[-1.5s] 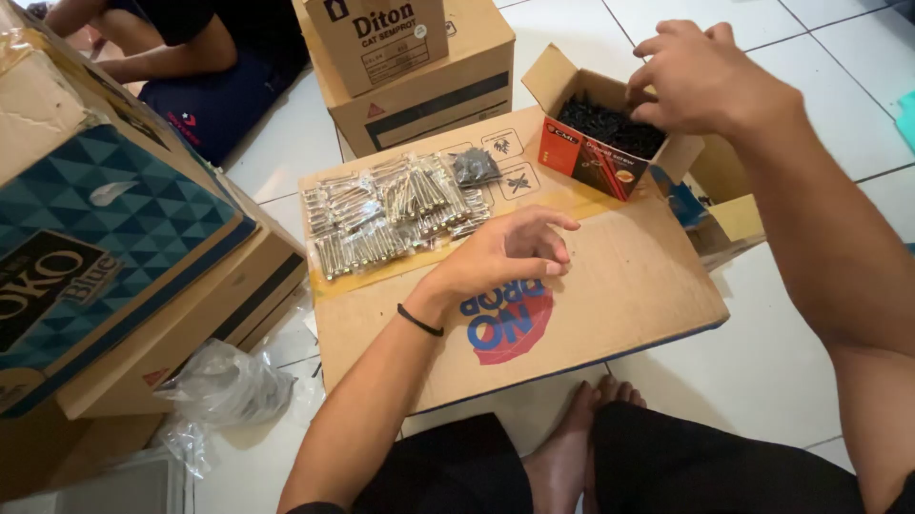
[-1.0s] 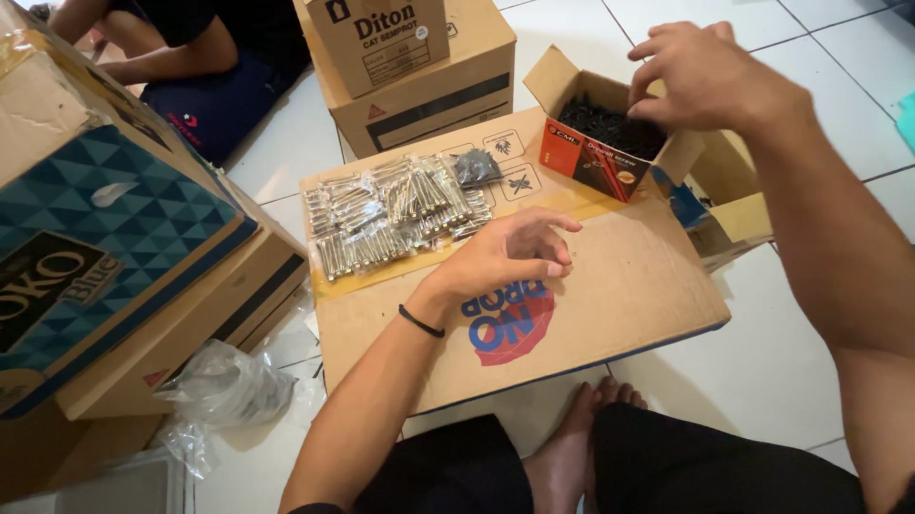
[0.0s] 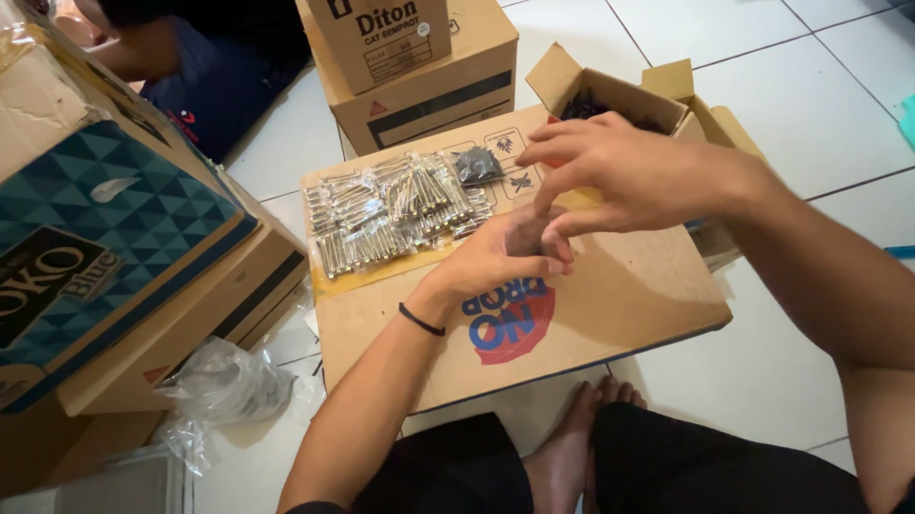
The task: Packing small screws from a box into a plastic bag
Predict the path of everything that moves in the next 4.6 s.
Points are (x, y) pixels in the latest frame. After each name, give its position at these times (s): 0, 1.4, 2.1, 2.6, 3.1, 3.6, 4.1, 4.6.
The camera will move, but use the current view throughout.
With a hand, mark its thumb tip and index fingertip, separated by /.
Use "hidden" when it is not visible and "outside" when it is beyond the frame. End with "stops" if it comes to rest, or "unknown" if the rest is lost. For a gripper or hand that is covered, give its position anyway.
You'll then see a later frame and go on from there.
small clear plastic bag: (535, 237) (546, 242) (547, 240) (545, 238) (548, 238) (545, 222) stops
left hand: (563, 269)/(579, 223) (560, 268)/(577, 239) (559, 268)/(578, 237) (557, 265)/(576, 237) (560, 267)/(578, 237) (565, 259)/(572, 245) (564, 265)/(575, 228) (563, 248)/(570, 247)
right hand: (553, 240)/(552, 229) (629, 131)/(634, 128) (633, 128)/(633, 123) (629, 112)/(631, 114) (564, 170)/(561, 162) (573, 207)/(580, 198) (583, 206)/(591, 212) (582, 199)/(578, 199)

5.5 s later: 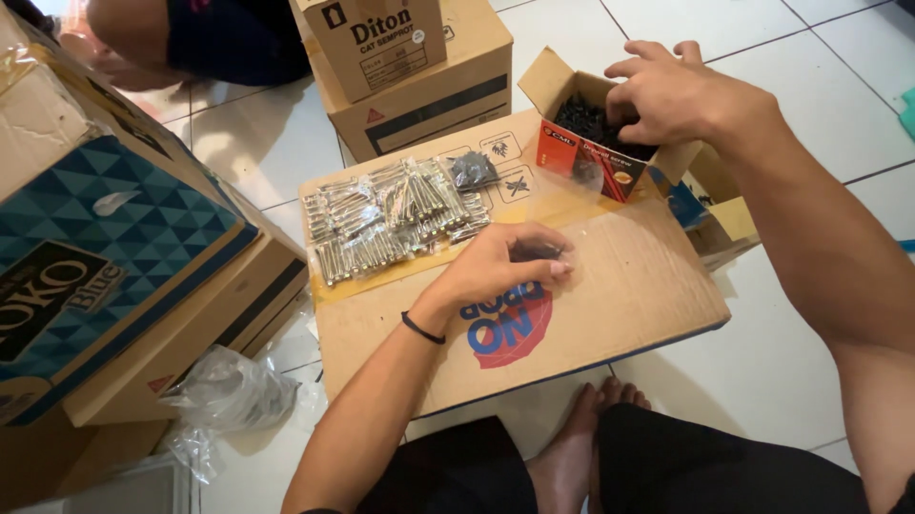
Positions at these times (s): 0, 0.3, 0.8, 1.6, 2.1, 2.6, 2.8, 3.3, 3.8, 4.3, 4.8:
left hand: (563, 269)/(571, 251) (561, 269)/(572, 253) (561, 268)/(570, 253) (564, 260)/(566, 252) (562, 255)/(564, 253) (561, 255)/(559, 251) (559, 246)/(564, 247) (556, 244)/(558, 231) (564, 266)/(546, 249) (552, 249)/(567, 252) (568, 257)/(558, 254)
right hand: (624, 134)/(622, 131) (629, 136)/(631, 138) (635, 112)/(642, 118) (584, 220)/(577, 214) (593, 208)/(604, 209) (590, 209)/(601, 212) (589, 203)/(600, 204) (590, 203)/(594, 211) (583, 204)/(596, 211) stops

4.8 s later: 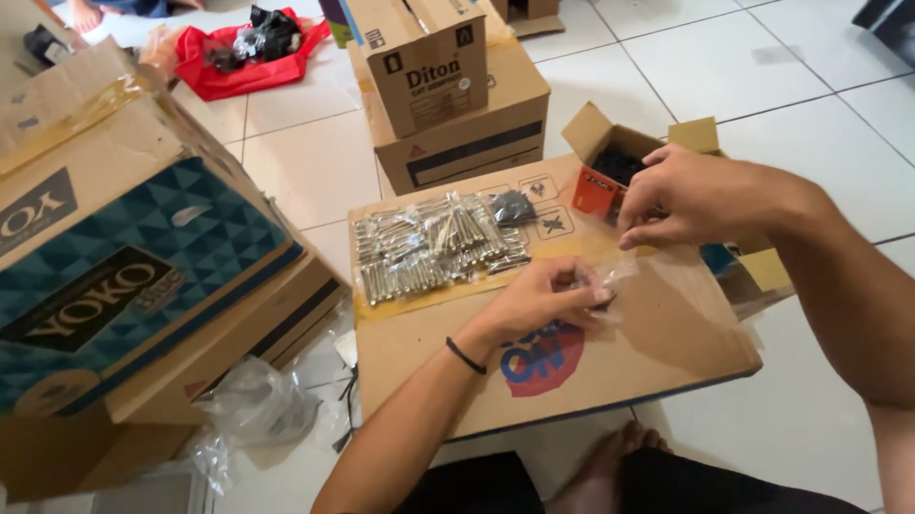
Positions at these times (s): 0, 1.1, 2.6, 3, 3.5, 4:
small clear plastic bag: (603, 276) (591, 256) (589, 275) (581, 264) (582, 262) (592, 269)
left hand: (607, 296)/(596, 293) (595, 289)/(596, 270) (599, 315)/(599, 289) (595, 299)/(592, 278) (590, 296)/(588, 272) (592, 307)/(597, 275)
right hand: (623, 252)/(639, 256) (625, 231)/(623, 229) (657, 176)/(658, 180) (661, 149)/(662, 150) (617, 206)/(612, 205) (661, 164)/(671, 162)

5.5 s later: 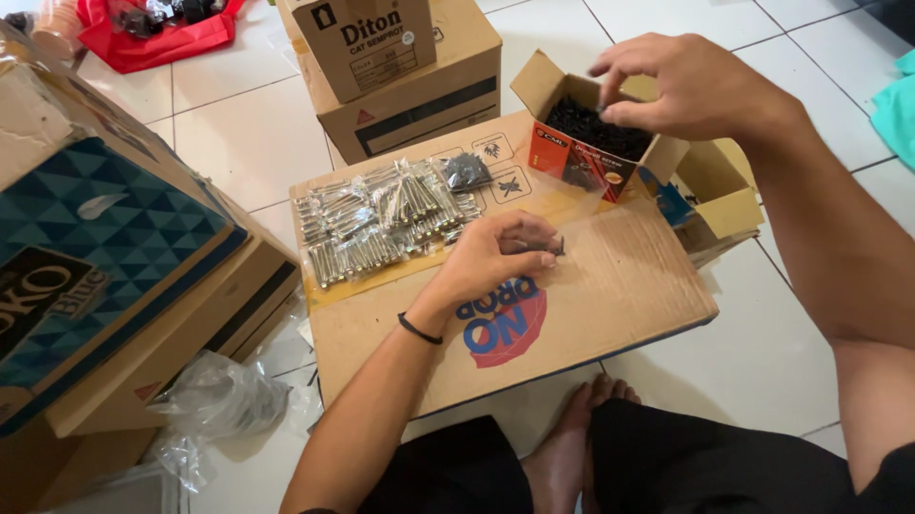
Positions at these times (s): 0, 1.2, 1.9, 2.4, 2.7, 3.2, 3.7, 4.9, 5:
left hand: (554, 263)/(554, 238) (555, 262)/(559, 225) (557, 256)/(560, 251) (555, 259)/(557, 249) (554, 258)/(557, 248) (555, 255)/(558, 249) (553, 258)/(559, 240) (542, 241)/(540, 229) (544, 242)/(539, 229)
right hand: (611, 117)/(609, 113) (582, 195)/(572, 197) (578, 161)/(565, 163) (626, 133)/(626, 135) (626, 133)/(627, 141) (589, 100)/(593, 93) (546, 183)/(537, 179) (571, 203)/(572, 205) (567, 202)/(570, 203)

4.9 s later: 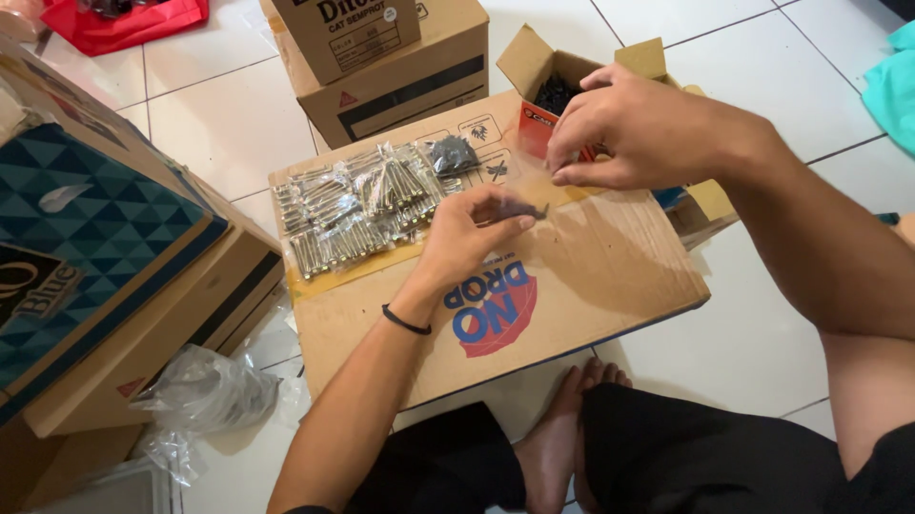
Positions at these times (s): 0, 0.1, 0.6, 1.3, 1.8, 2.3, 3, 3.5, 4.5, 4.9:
right hand: (561, 184)/(561, 186) (557, 184)/(559, 185) (593, 79)/(584, 56) (618, 126)/(624, 121) (622, 122)/(628, 118) (617, 126)/(635, 120) (569, 129)/(560, 121) (563, 188)/(560, 186) (580, 160)/(566, 161) (601, 135)/(620, 120)

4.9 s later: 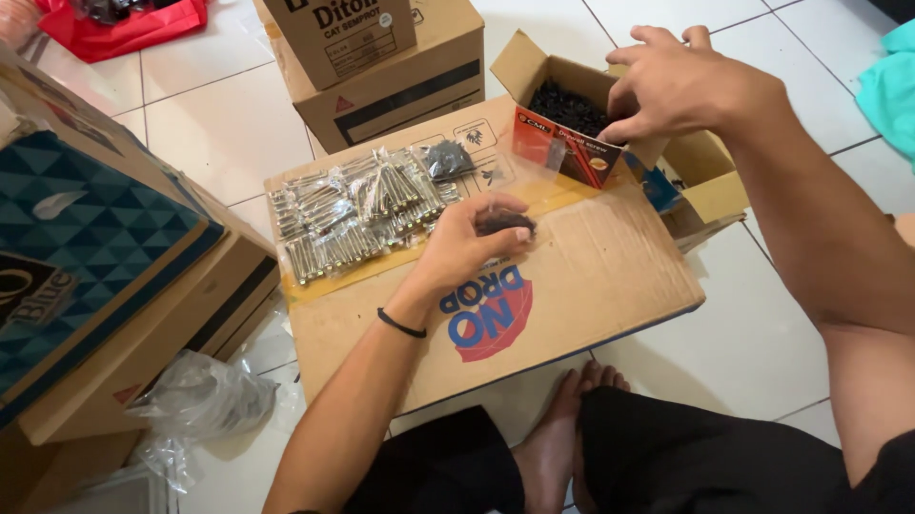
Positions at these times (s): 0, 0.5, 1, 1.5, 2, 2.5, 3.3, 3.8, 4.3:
left hand: (529, 235)/(526, 213) (526, 234)/(524, 214) (523, 233)/(523, 215) (525, 238)/(520, 208) (522, 221)/(523, 201) (529, 236)/(527, 194) (528, 236)/(528, 230) stops
right hand: (599, 137)/(617, 122) (607, 128)/(616, 130) (596, 102)/(606, 94) (522, 160)/(521, 152) (529, 182)/(533, 179) (522, 198)/(525, 196) (594, 115)/(598, 103) (595, 122)/(601, 121) (602, 112)/(609, 121)

